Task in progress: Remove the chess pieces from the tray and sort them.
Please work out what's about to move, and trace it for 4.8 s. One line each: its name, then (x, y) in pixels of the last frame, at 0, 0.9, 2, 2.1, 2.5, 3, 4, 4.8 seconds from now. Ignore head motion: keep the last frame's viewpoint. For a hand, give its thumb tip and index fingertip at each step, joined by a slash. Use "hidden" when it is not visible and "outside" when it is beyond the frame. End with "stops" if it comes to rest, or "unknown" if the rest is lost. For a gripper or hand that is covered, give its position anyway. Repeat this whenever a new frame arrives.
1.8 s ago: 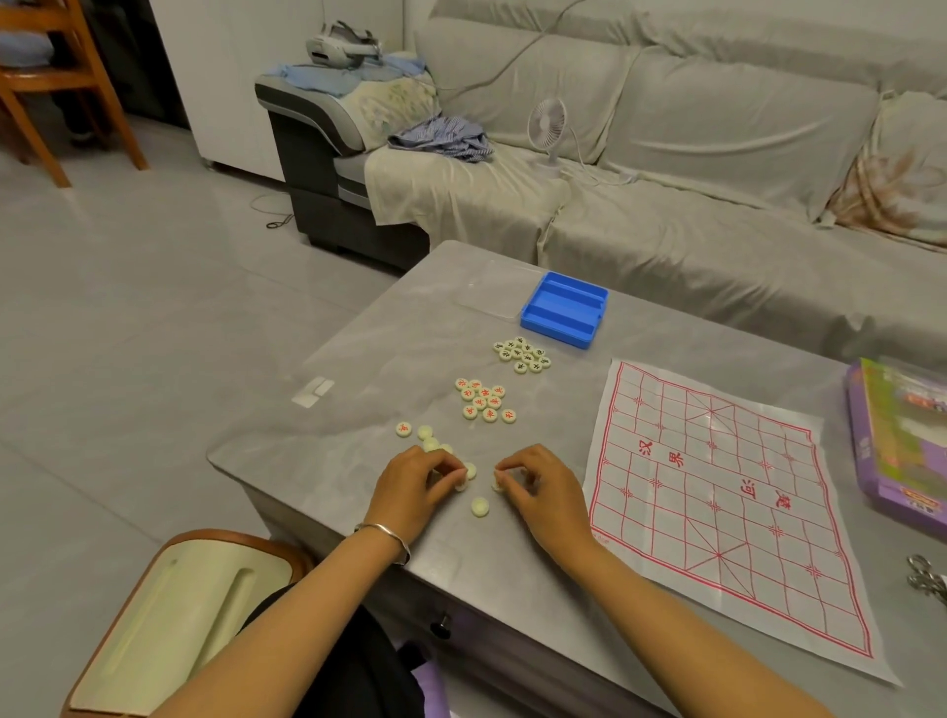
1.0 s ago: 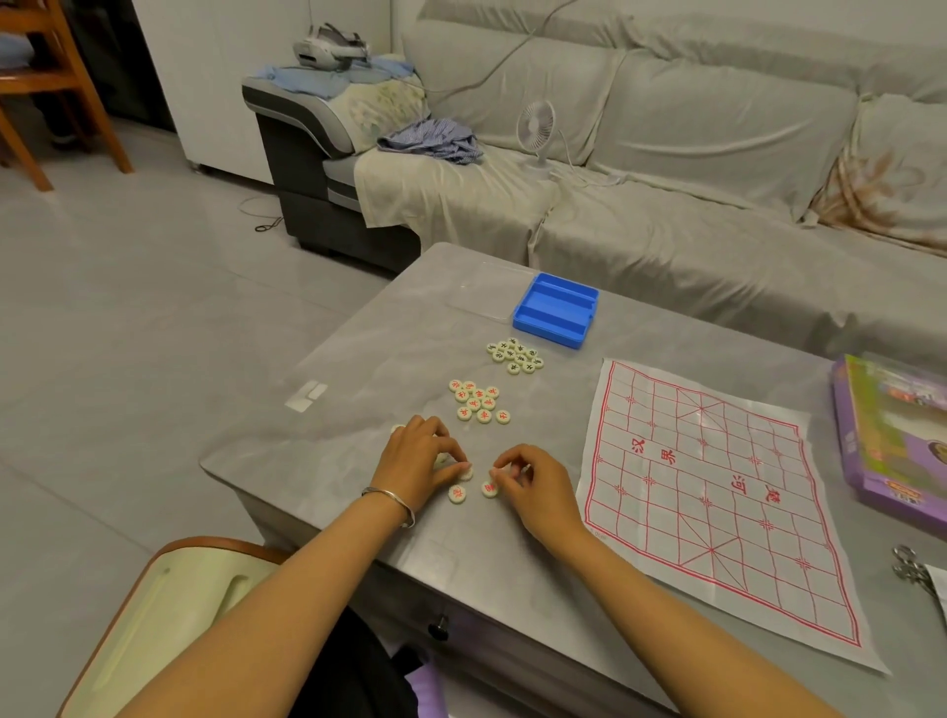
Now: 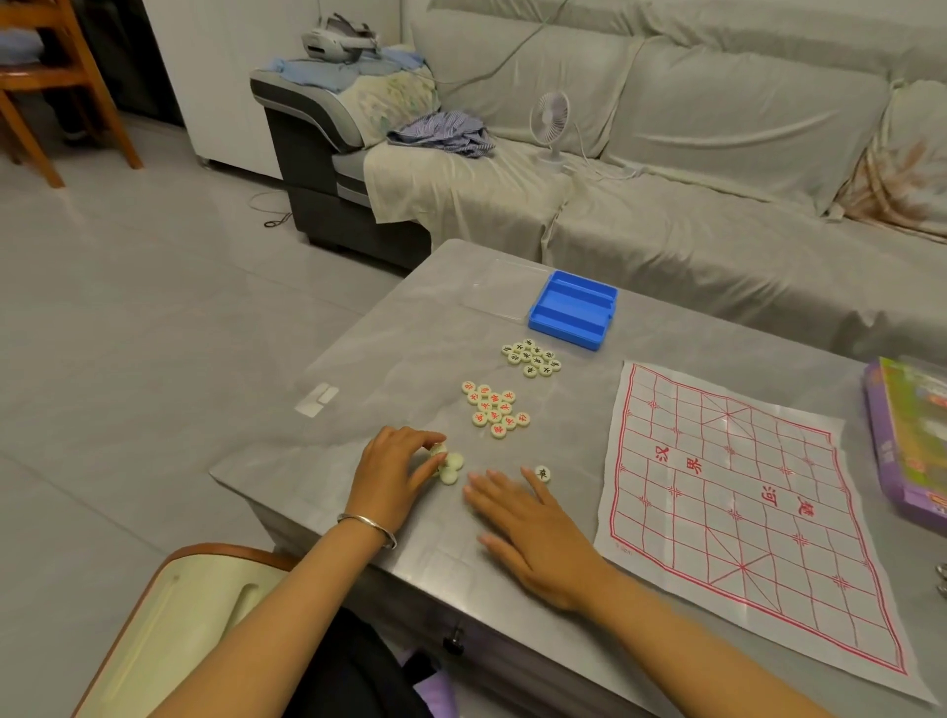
round black-marked chess piece: (543, 474) (538, 474) (502, 480) (512, 461) (574, 372) (570, 373) stops
round black-marked chess piece: (448, 475) (491, 480) (490, 479) (501, 460) (566, 372) (553, 363) hidden hidden
round black-marked chess piece: hidden hidden (431, 476) (441, 458) (509, 368) (505, 345) stops
round black-marked chess piece: hidden hidden hidden hidden hidden hidden (510, 478) (502, 444)
left hand: (442, 454)/(442, 439) (499, 486)/(491, 468) (446, 485)/(440, 468) (452, 467)/(449, 449) (514, 369)/(509, 358) (505, 355)/(505, 347) (471, 475)/(467, 468) (492, 489)/(486, 470)
right hand: (480, 528)/(464, 477) (533, 471)/(529, 456) (488, 481)/(488, 467) (501, 463)/(500, 449) (566, 372)/(569, 362) (554, 366)/(557, 351) (506, 481)/(503, 469) (513, 423)/(517, 432)

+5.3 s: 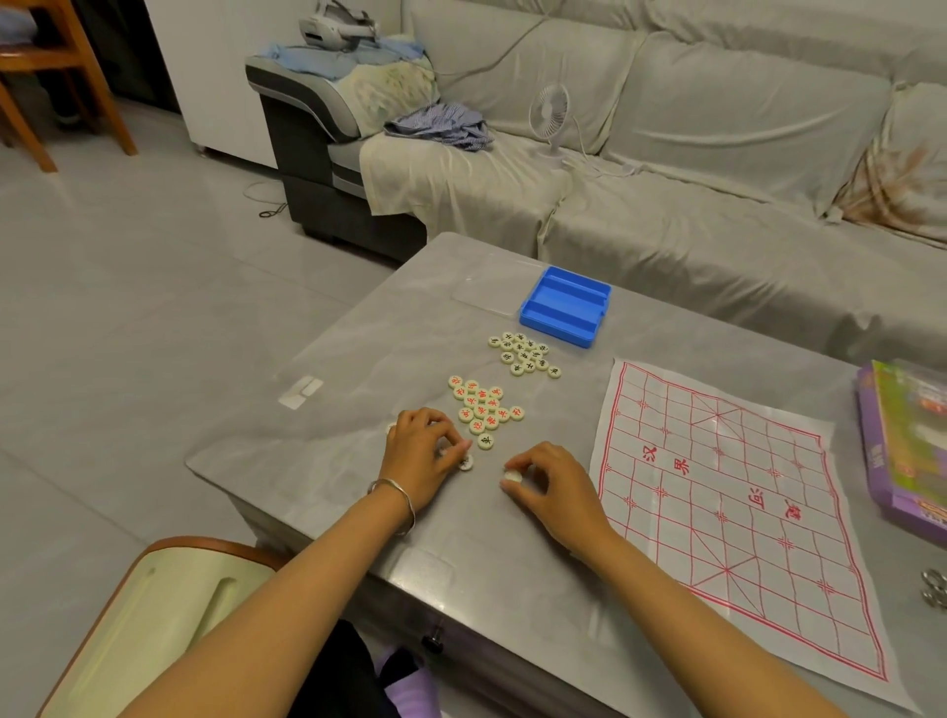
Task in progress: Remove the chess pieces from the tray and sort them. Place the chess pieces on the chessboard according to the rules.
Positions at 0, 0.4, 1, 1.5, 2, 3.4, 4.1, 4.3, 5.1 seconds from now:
white chessboard sheet with red grid: (722, 486) (722, 486) (722, 486) (722, 486) (722, 486) (722, 486) (723, 489) (708, 490) (699, 486)
round red-marked chess piece: (512, 477) (512, 459) (517, 459) (521, 458) hidden hidden hidden hidden hidden
left hand: (468, 440)/(460, 446) (466, 454)/(457, 438) (441, 462)/(452, 433) (521, 494)/(529, 443) (512, 447)/(510, 399) (483, 413)/(480, 378) (631, 491)/(627, 452) (607, 488)/(610, 447) (500, 418)/(499, 391)
right hand: (500, 478)/(505, 465) (511, 440)/(511, 439) (482, 520)/(469, 466) (553, 481)/(557, 443) (525, 394)/(538, 363) (490, 414)/(498, 383) (670, 486)/(677, 450) (645, 486)/(661, 449) (499, 434)/(511, 403)

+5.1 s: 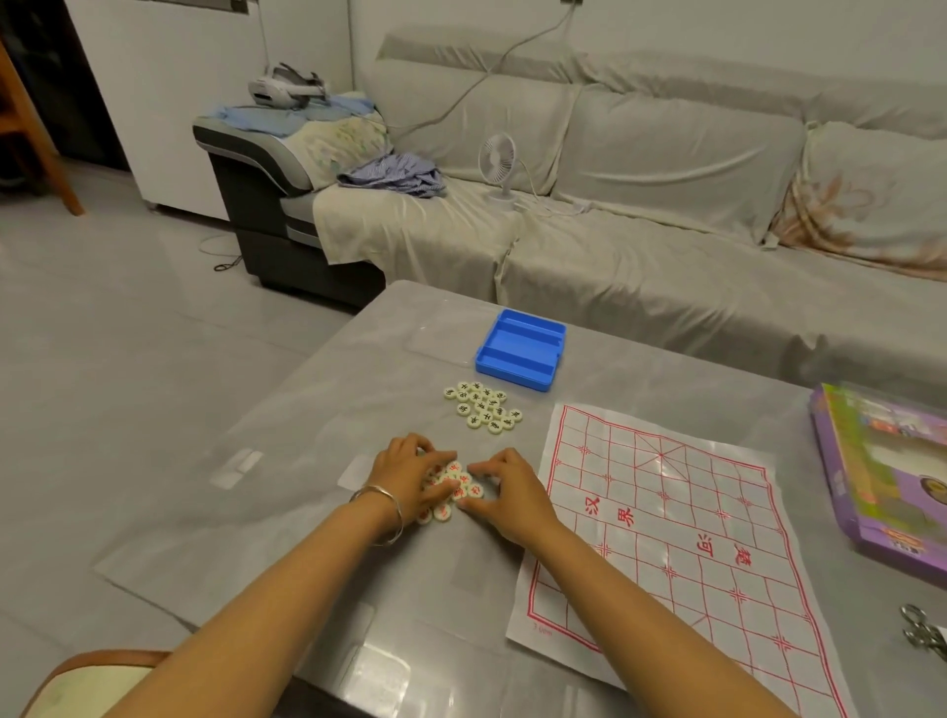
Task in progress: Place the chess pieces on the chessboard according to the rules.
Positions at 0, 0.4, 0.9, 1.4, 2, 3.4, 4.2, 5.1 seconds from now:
round red-marked chess piece: hidden hidden hidden (447, 494) (460, 502) (622, 461) (649, 471) (648, 472)
round red-marked chess piece: hidden hidden hidden hidden hidden (596, 458) (611, 468) (630, 468)
round red-marked chess piece: hidden hidden (461, 483) (481, 495) (490, 475) (680, 469) (676, 478) (676, 478)
round red-marked chess piece: hidden hidden hidden hidden (510, 475) hidden (693, 471) (692, 487)
left hand: (456, 478)/(454, 446) (458, 481)/(451, 472) (453, 484)/(445, 471) (466, 501)/(462, 489) (481, 509)/(471, 503) (634, 463)/(619, 456) (652, 473)/(634, 458) (439, 544)/(439, 472)
right hand: (455, 496)/(468, 458) (448, 488)/(459, 471) (448, 486)/(456, 470) (476, 492)/(475, 484) (476, 489)/(489, 459) (669, 468)/(681, 460) (691, 461)/(686, 457) (459, 535)/(456, 490)

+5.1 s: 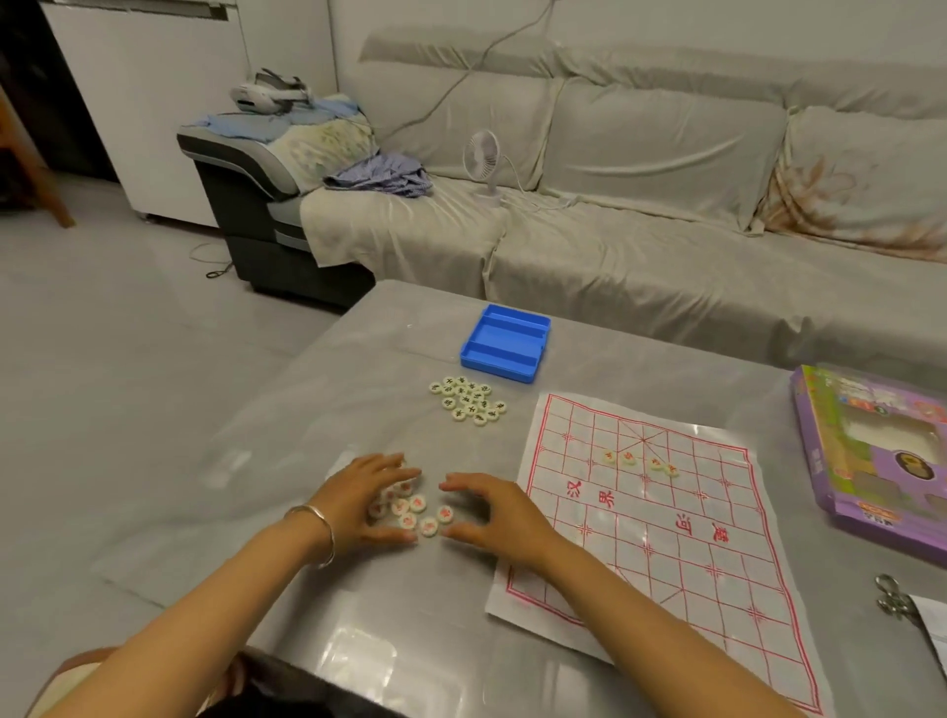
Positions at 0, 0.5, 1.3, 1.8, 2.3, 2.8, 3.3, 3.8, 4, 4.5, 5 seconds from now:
round red-marked chess piece: (445, 514) (430, 525) (497, 489) (574, 472) (651, 482) (648, 480) (648, 480) (648, 480) (648, 480) hidden hidden
round red-marked chess piece: (428, 526) (404, 524) (419, 522) (509, 467) (618, 477) (617, 478) (617, 479) (617, 479) (617, 479) hidden hidden
round red-marked chess piece: hidden hidden hidden (419, 467) (419, 467) (419, 467) (419, 467) (419, 467) (446, 472) (623, 458) hidden
round red-marked chess piece: hidden hidden hidden (389, 468) (389, 468) (389, 468) (389, 468) (444, 475) (444, 476) (574, 464) (579, 466)
left hand: (418, 535)/(422, 467) (413, 528)/(423, 489) (432, 528)/(423, 507) (526, 471)/(512, 449) (632, 480)/(623, 460) (533, 468)/(524, 436) (425, 520)/(414, 452) (450, 474)/(447, 454) (452, 475)/(450, 462) (580, 463)/(576, 453) (547, 437)/(537, 420)
right hand: (441, 526)/(438, 483) (425, 524)/(422, 508) (495, 490)/(495, 476) (571, 472)/(573, 457) (649, 484)/(650, 473) (556, 475)/(558, 456) (448, 484)/(450, 454) (461, 472)/(461, 446) (456, 471)/(457, 459) (615, 463)/(616, 456) (579, 462)/(577, 457)

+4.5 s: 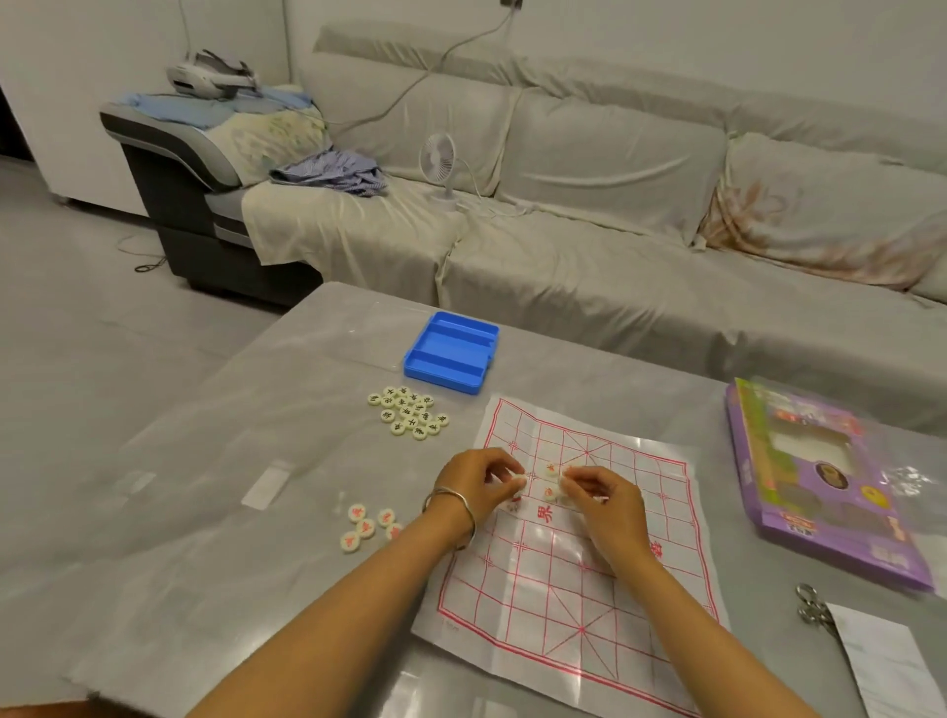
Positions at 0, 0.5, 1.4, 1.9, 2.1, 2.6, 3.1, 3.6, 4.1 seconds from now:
round red-marked chess piece: (394, 531) (386, 527) (372, 520) (454, 463) (571, 490) (604, 480) hidden hidden hidden
round red-marked chess piece: (386, 517) (381, 515) (371, 512) (412, 469) (507, 483) (571, 480) (580, 486) hidden hidden
left hand: (526, 478)/(522, 467) (493, 451)/(484, 433) (379, 508)/(376, 494) (421, 467)/(416, 455) (517, 485)/(514, 464) (570, 479)/(565, 460) (571, 481)/(568, 453) (411, 477)/(415, 452) (343, 531)/(354, 513)
right hand: (561, 477)/(562, 471) (526, 477)/(523, 472) (385, 507)/(387, 493) (461, 463)/(463, 446) (566, 490)/(567, 473) (583, 485)/(583, 470) (597, 496)/(595, 476) (454, 498)/(446, 486) (364, 567)/(368, 544)

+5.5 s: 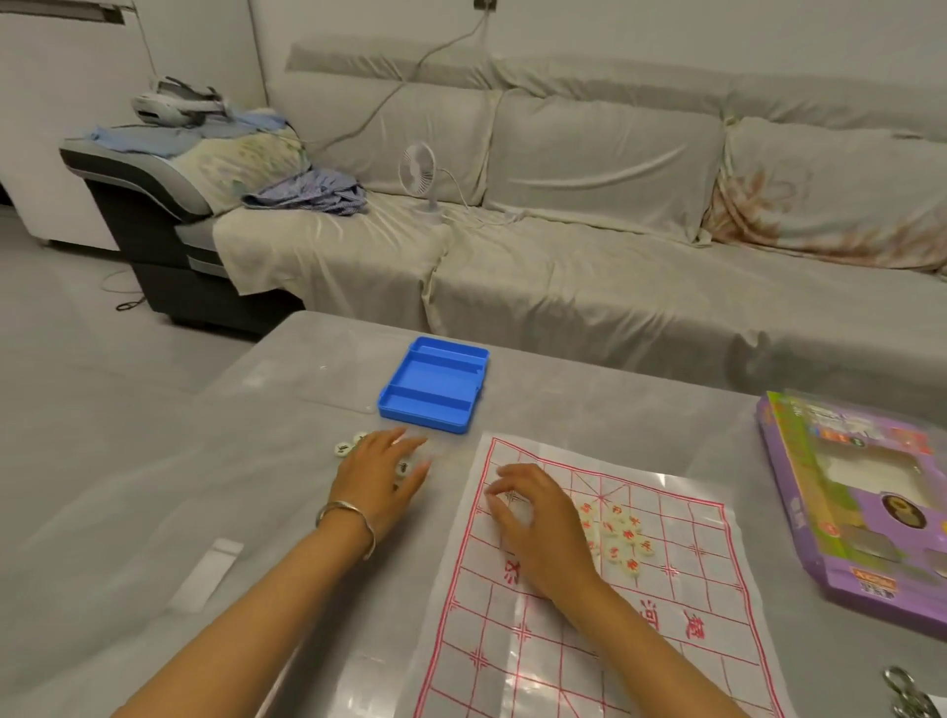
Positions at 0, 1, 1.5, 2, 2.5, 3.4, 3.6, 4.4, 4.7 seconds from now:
round black-marked chess piece: hidden hidden (326, 603) (316, 607) (394, 595) outside stops
round black-marked chess piece: hidden hidden (361, 600) (355, 601) (466, 569) (595, 713) outside stops
round black-marked chess piece: hidden hidden (354, 632) hidden hidden hidden outside stops
left hand: (429, 456)/(423, 426) (349, 593)/(354, 536) (344, 611)/(342, 570) (347, 597)/(340, 575) (422, 573)/(418, 548) (450, 590)/(446, 575) (350, 606)/(343, 569) (379, 655)/(389, 607) (379, 642)/(380, 607)
right hand: (488, 490)/(483, 481) (347, 606)/(352, 553) (362, 614)/(363, 578) (349, 605)/(361, 585) (467, 550)/(475, 535) (567, 628)/(564, 614) (405, 635)/(408, 593) (385, 665)/(388, 614) (386, 652)/(387, 615)

